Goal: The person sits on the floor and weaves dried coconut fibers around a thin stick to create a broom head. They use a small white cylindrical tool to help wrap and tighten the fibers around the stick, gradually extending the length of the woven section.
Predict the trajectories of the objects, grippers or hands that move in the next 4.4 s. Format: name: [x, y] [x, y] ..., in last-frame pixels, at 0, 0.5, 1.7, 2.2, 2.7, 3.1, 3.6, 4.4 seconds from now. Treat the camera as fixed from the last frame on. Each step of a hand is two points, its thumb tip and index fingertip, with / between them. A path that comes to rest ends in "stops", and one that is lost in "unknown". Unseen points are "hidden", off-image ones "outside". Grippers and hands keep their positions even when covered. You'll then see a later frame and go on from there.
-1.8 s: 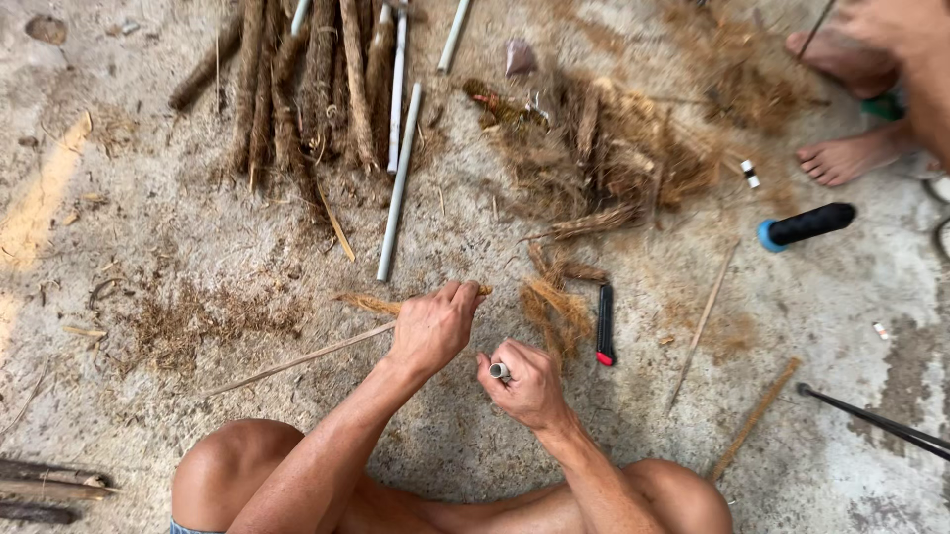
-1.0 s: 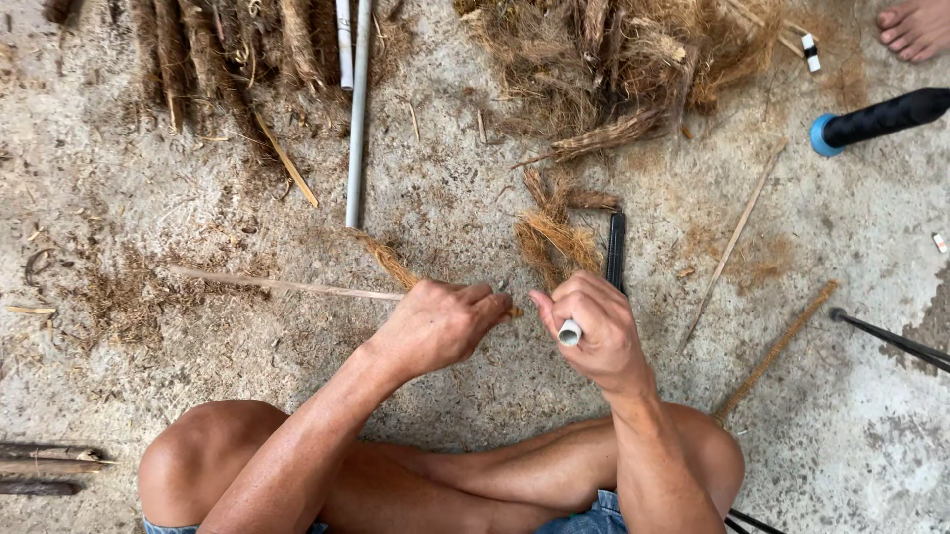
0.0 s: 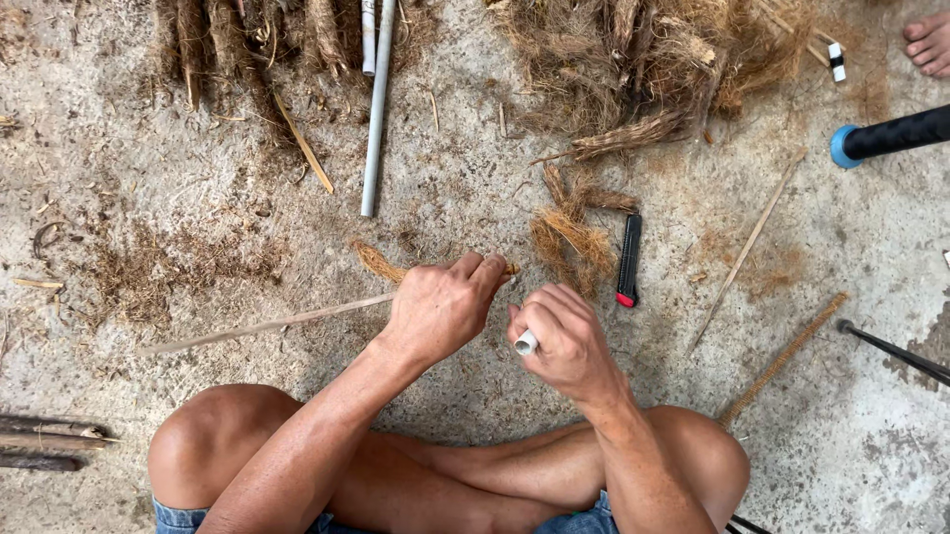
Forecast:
thin stick wrapped with coconut fiber: [371, 301] [387, 289] [372, 312] [378, 307] [396, 312] [378, 314] [362, 305] [381, 296]
small white tube with black thread: [527, 343] [594, 297] [521, 362] [515, 370] [595, 291] [544, 306] [517, 338] [559, 385]
left hand: [496, 281]/[491, 271] [518, 325]/[522, 305] [497, 273]/[494, 252] [472, 281]/[488, 284] [523, 329]/[514, 321] [502, 275]/[491, 271] [480, 252]/[460, 258] [510, 294]/[501, 294]
right hand: [505, 316]/[526, 334] [549, 296]/[577, 307] [502, 333]/[525, 349] [496, 339]/[515, 352] [547, 284]/[578, 302] [504, 299]/[528, 320] [488, 321]/[518, 336] [531, 328]/[559, 347]

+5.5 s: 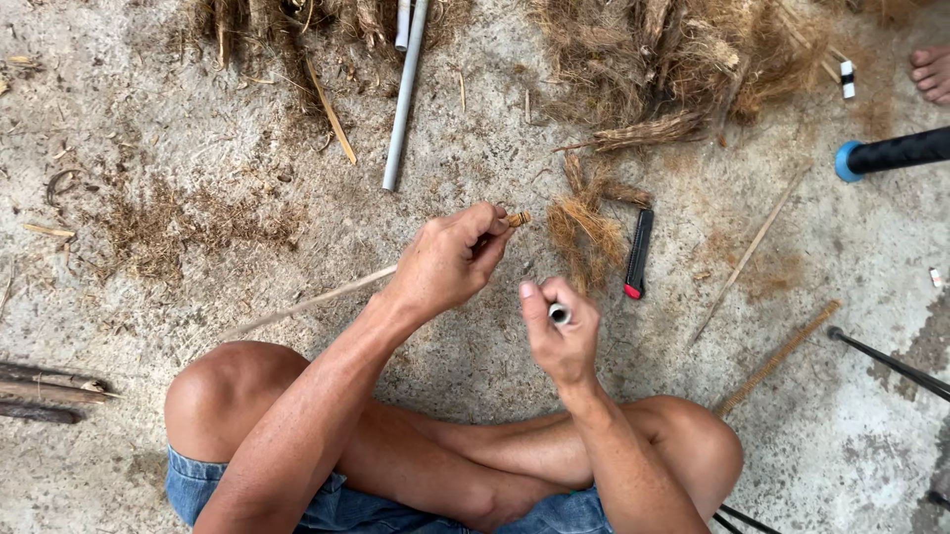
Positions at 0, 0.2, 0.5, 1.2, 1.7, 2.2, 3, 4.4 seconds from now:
thin stick wrapped with coconut fiber: [378, 274] [373, 272] [359, 299] [360, 395] [340, 434] [344, 397] [387, 441] [370, 415]
small white tube with black thread: [558, 313] [515, 351] [525, 401] [605, 373] [591, 485] outside [763, 392] [609, 379]
left hand: [497, 240]/[494, 243] [497, 244]/[484, 250] [489, 301]/[491, 299] [539, 380]/[530, 368] [549, 402]/[544, 396] [551, 374]/[529, 374] [564, 487]/[554, 482] [543, 416]/[537, 405]
right hand: [527, 287]/[542, 322] [499, 312]/[519, 337] [517, 354]/[533, 370] [555, 360]/[571, 381] [544, 446]/[555, 480] [513, 500]/outside [684, 360]/[728, 407] [568, 362]/[579, 381]

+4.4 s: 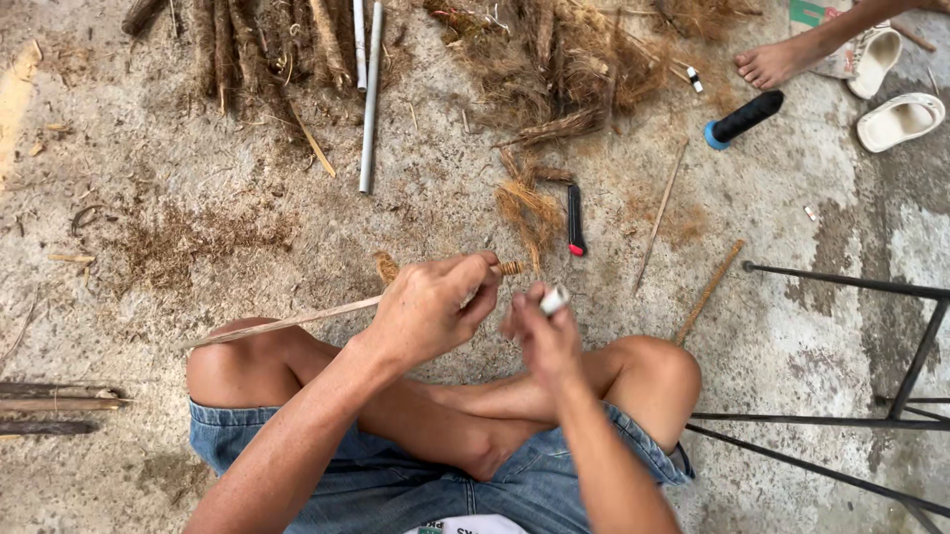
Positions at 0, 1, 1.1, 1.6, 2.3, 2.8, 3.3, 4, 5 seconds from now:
thin stick wrapped with coconut fiber: [365, 304] [382, 299] [381, 298] [377, 281] [394, 279] [432, 287] [425, 288] [492, 229] [497, 220]
small white tube with black thread: [554, 301] [582, 285] [569, 312] [523, 363] [614, 248] [646, 337] [618, 238] [576, 228] [572, 220]
left hand: [492, 287]/[485, 275] [510, 299]/[500, 295] [509, 285]/[503, 276] [485, 257]/[484, 258] [530, 291]/[506, 290] [554, 245]/[538, 238] [531, 244]/[515, 240] [474, 219]/[492, 206] [488, 232]/[498, 221]
right hand: [519, 295]/[533, 311] [542, 282]/[556, 297] [537, 300]/[543, 321] [494, 328]/[519, 350] [556, 252]/[586, 265] [589, 270]/[612, 296] [546, 232]/[549, 210] [514, 231]/[513, 214] [511, 220]/[511, 207]

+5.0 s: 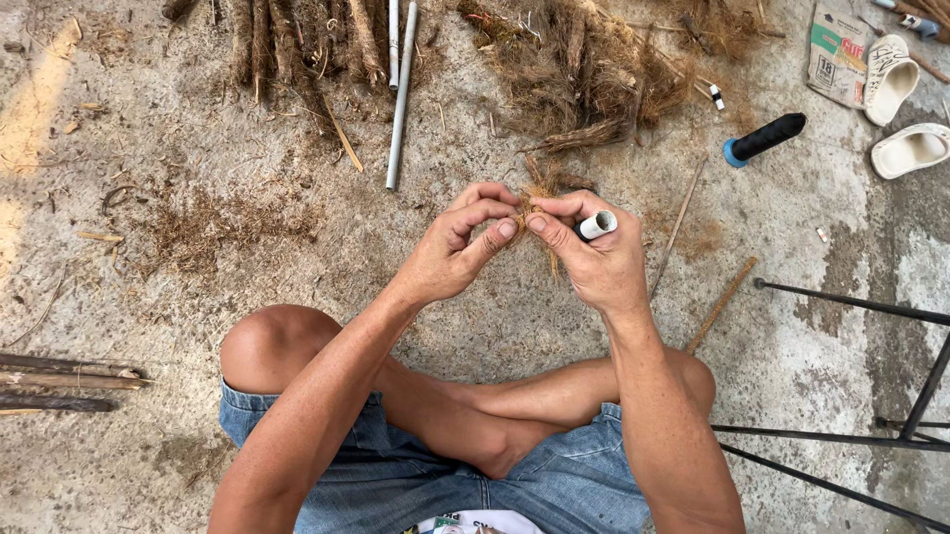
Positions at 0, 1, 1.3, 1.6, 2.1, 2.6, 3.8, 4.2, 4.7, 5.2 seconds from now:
thin stick wrapped with coconut fiber: [521, 220] [499, 231] [501, 231] [506, 229] [504, 225] [515, 225] [514, 223] [514, 233] [503, 241] [506, 239]
small white tube with black thread: [597, 225] [587, 222] [589, 222] [592, 221] [587, 221] [589, 222] [589, 221] [591, 240] [587, 244] [579, 244]
left hand: [511, 230]/[520, 221] [515, 258]/[520, 207] [512, 260]/[526, 227] [497, 260]/[525, 224] [483, 213]/[496, 215] [499, 232]/[506, 219] [511, 239]/[520, 224] [508, 248]/[524, 239] [501, 251]/[511, 251] [497, 255]/[514, 249]
right hand: [535, 221]/[536, 208] [527, 217]/[528, 206] [530, 218]/[530, 207] [530, 217]/[533, 204] [528, 218]/[531, 205] [530, 218]/[533, 207] [530, 218]/[532, 205] [538, 248]/[533, 210] [527, 253]/[537, 243] [515, 259]/[514, 222]

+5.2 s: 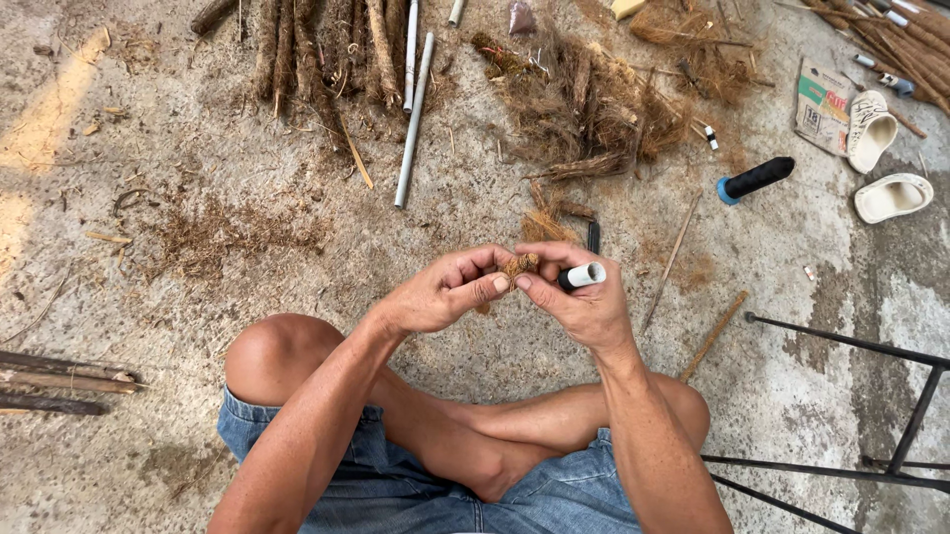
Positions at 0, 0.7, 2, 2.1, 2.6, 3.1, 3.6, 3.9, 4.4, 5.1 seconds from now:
thin stick wrapped with coconut fiber: [514, 267] [514, 256] [523, 250] [522, 250] [525, 253] [526, 250] [514, 235] [515, 240] [522, 233] [551, 264]
small white tube with black thread: [583, 276] [569, 274] [585, 267] [589, 264] [584, 277] [566, 280] [558, 270] [572, 270] [598, 291] [630, 311]
left hand: [505, 282]/[520, 277] [506, 275]/[500, 243] [505, 263]/[503, 260] [504, 264]/[505, 262] [508, 271]/[509, 267] [507, 267]/[509, 263] [494, 251]/[494, 249] [497, 255]/[497, 252] [510, 242]/[509, 239] [533, 267]/[531, 267]
right hand: [521, 287]/[522, 251] [516, 275]/[516, 250] [540, 260]/[533, 224] [547, 254]/[534, 225] [528, 265]/[531, 239] [521, 260]/[529, 239] [514, 249]/[517, 223] [520, 252]/[518, 229] [553, 272]/[557, 277] [572, 289]/[598, 271]

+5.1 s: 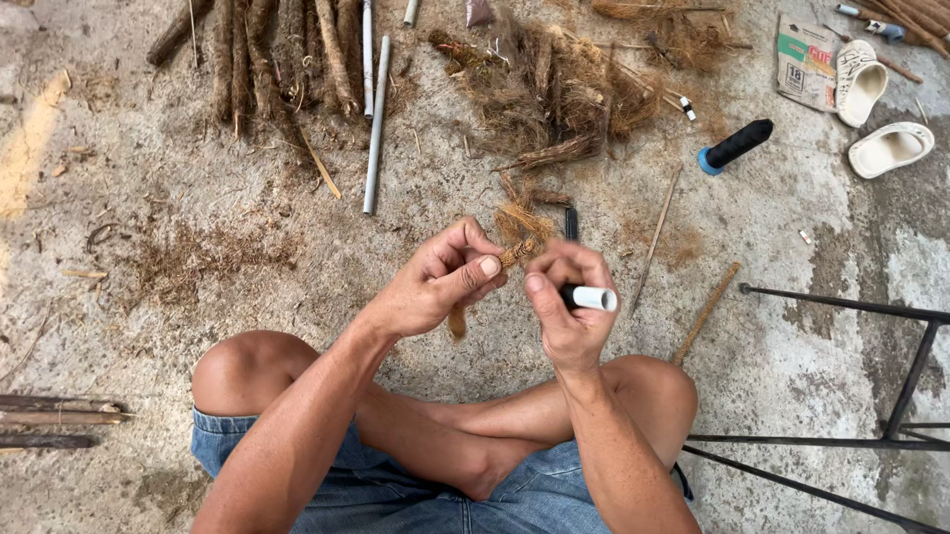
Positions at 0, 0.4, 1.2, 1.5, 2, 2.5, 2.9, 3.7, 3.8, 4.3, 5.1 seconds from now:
thin stick wrapped with coconut fiber: [509, 258] [507, 276] [508, 303] [508, 299] [487, 306] [485, 301] stops
small white tube with black thread: [589, 298] [570, 293] [570, 313] [563, 316] [560, 312] [563, 307] [561, 308] [566, 298] stops
left hand: [489, 263]/[491, 263] [488, 278]/[486, 278] [493, 302]/[495, 304] [493, 295]/[495, 303] [487, 281]/[505, 286] [494, 323]/[479, 311] [469, 327]/[462, 311] [460, 327]/[460, 309] [467, 332]/[460, 315] [430, 318]/[452, 301] [433, 304]/[451, 307]
right hand: [529, 281]/[554, 260] [518, 286]/[515, 259] [515, 318]/[508, 287] [509, 311]/[505, 288] [508, 306]/[505, 287] [510, 303]/[506, 282] [509, 303]/[506, 282] [515, 292]/[513, 274] stops

